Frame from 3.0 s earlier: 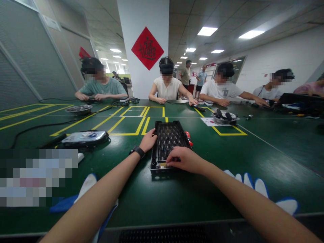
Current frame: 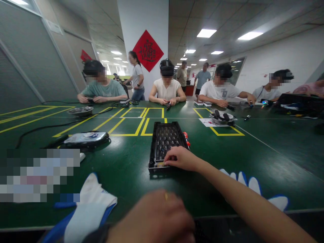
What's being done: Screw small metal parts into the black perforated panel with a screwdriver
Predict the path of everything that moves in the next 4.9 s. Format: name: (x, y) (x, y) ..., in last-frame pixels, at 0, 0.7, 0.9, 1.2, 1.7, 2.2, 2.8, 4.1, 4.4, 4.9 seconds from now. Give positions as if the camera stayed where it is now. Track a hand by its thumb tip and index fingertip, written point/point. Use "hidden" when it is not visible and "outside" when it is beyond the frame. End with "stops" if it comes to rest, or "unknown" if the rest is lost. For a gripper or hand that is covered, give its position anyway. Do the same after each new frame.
left hand: outside (154, 136)/(158, 130) stops

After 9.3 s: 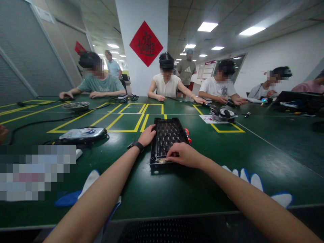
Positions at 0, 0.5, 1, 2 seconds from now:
small metal screw: (166, 159) (166, 159) (170, 130) (160, 155)
right hand: (169, 160)/(168, 160) (168, 158)/(169, 159) (174, 128)/(170, 130) (162, 155)/(162, 152)

